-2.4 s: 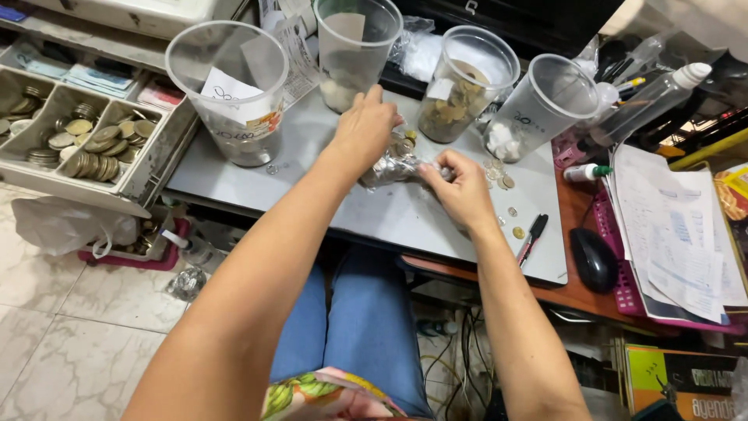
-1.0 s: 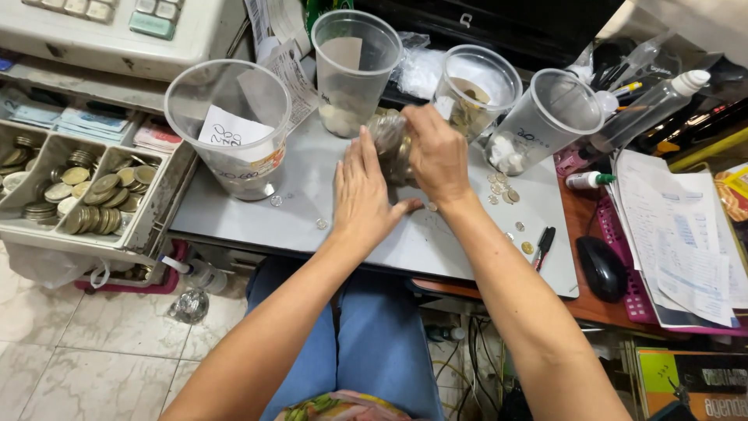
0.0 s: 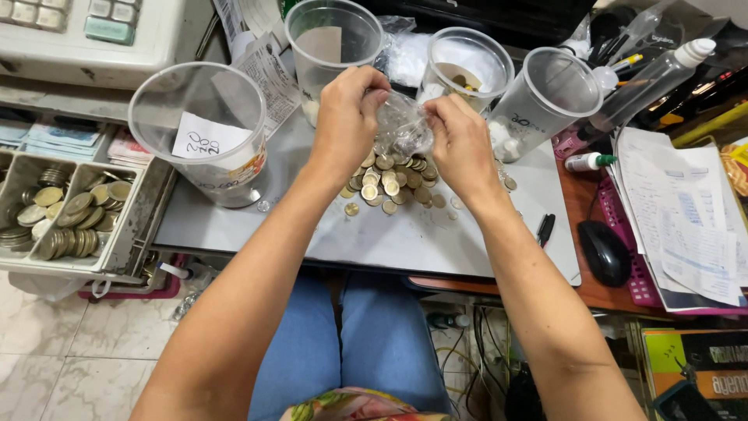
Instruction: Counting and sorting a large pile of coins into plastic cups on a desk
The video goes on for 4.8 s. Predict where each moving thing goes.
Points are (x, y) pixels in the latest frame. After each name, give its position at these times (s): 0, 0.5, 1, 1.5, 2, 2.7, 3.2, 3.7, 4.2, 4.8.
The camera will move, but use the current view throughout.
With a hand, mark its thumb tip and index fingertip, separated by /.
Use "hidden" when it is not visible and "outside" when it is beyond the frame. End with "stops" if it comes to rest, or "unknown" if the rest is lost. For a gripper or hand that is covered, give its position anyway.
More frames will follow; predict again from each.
clear plastic bag: (402, 124) (419, 129) (421, 144) (440, 142) (430, 142) (435, 145) (605, 163) (581, 164) stops
pile of mixed coins: (392, 178) (392, 178) (392, 178) (392, 178) (392, 178) (392, 178) (396, 154) (396, 157) (390, 143) (393, 155)
left hand: (381, 93)/(387, 96) (406, 94)/(403, 97) (410, 102)/(407, 106) (423, 141)/(413, 121) (420, 166)/(410, 151) (413, 158)/(410, 144) (378, 180)/(395, 170) (393, 226)/(372, 169) (436, 211)/(436, 172) (408, 223)/(384, 179)
right hand: (433, 116)/(424, 117) (450, 122)/(440, 115) (446, 127)/(440, 120) (439, 126)/(432, 123) (431, 134)/(424, 139) (442, 127)/(433, 130) (609, 157)/(607, 168) (427, 230)/(439, 192) (450, 248)/(457, 219) (438, 244)/(439, 216)

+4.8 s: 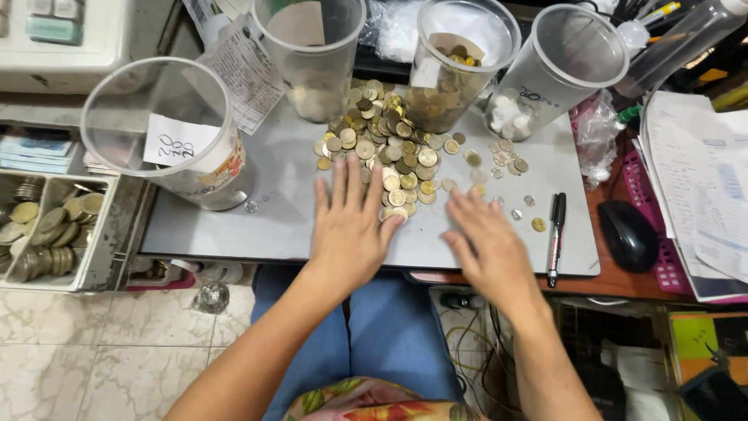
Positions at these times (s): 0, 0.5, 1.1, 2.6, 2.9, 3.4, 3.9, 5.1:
clear plastic cup with brown paper label: (313, 54) (313, 54) (313, 54) (320, 44) (297, 188) (365, 319) (364, 301) (358, 296)
left hand: (404, 215)/(378, 168) (387, 228)/(341, 169) (432, 233)/(412, 177) (373, 56)/(285, 42) (331, 236)/(222, 157) (377, 369)/(345, 275) (376, 342)/(341, 249) (369, 338)/(339, 249)
right hand: (438, 237)/(439, 205) (435, 234)/(438, 208) (498, 247)/(501, 231) (480, 243)/(474, 214) (483, 243)/(492, 214) (426, 302)/(423, 270) (418, 298)/(422, 245) (463, 215)/(483, 177)

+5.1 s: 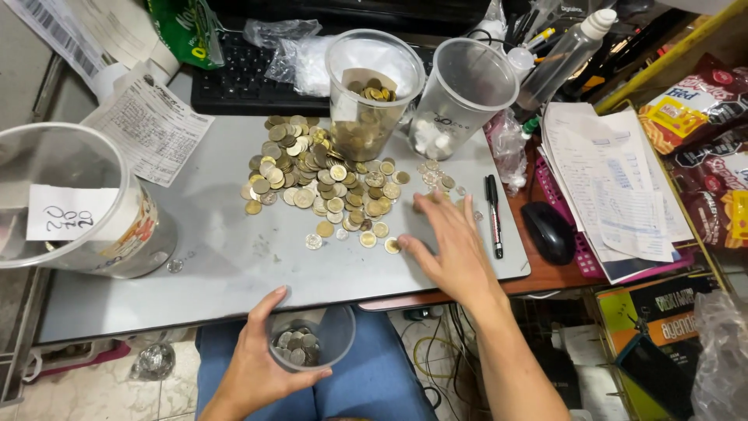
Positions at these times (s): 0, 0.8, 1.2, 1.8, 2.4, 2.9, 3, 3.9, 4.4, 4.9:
right hand: (397, 240)/(412, 199) (426, 236)/(435, 204) (413, 202)/(427, 178) (406, 236)/(408, 205) (384, 240)/(402, 187) (399, 256)/(408, 205) (400, 229)/(415, 175) (404, 212)/(416, 184) (369, 278)/(359, 235) (383, 267)/(388, 211)

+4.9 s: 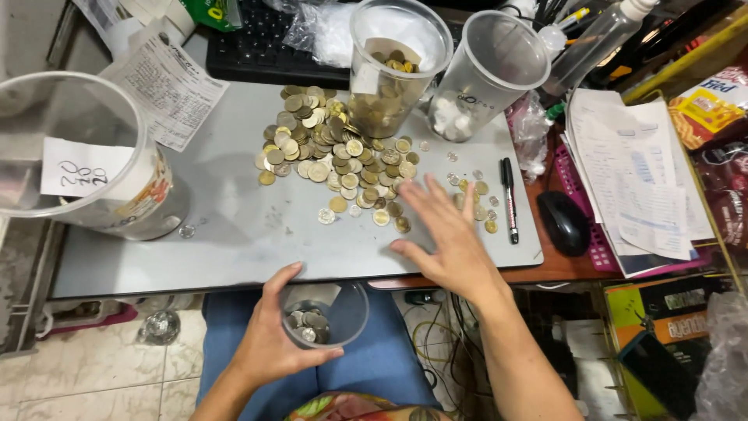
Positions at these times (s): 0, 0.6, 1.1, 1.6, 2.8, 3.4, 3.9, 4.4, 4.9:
right hand: (394, 244)/(402, 188) (374, 257)/(381, 203) (376, 271)/(378, 224) (386, 254)/(387, 221) (363, 273)/(369, 225) (363, 246)/(374, 195) (351, 276)/(348, 221) (333, 266)/(338, 213) (321, 320)/(312, 278)

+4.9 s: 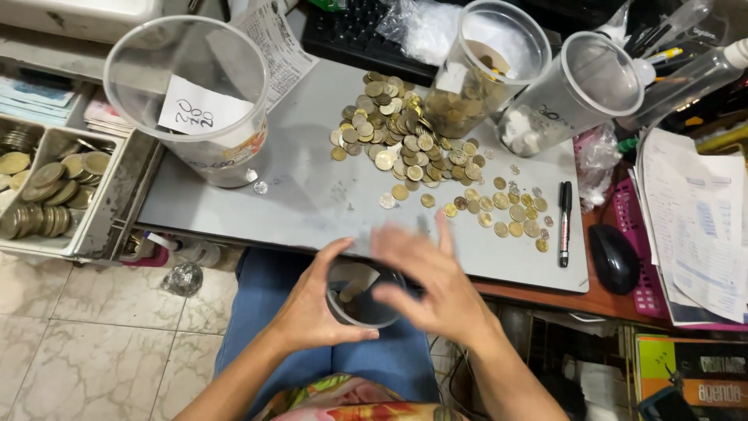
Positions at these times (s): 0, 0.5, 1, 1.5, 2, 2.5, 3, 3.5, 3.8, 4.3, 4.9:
right hand: (373, 294)/(371, 253) (387, 241)/(397, 199) (376, 267)/(376, 231) (369, 286)/(369, 229) (348, 238)/(341, 192) (364, 245)/(359, 195) (359, 224)/(369, 170) (355, 219)/(362, 175) (364, 222)/(370, 178) (390, 240)/(404, 191) (379, 241)/(393, 190)

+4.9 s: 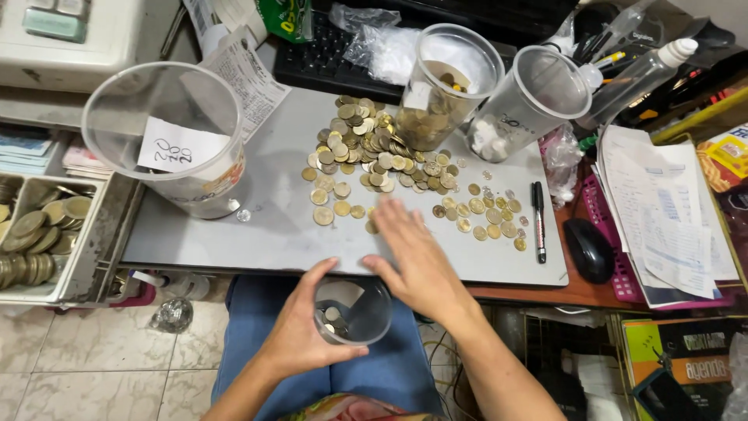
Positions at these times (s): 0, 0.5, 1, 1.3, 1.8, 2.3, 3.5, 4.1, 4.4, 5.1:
right hand: (362, 256)/(372, 206) (386, 275)/(386, 245) (382, 263)/(392, 219) (367, 258)/(372, 203) (383, 273)/(387, 228) (376, 248)/(382, 196) (351, 236)/(353, 187) (388, 306)/(379, 267) (411, 230)/(418, 195) (395, 292)/(386, 251)

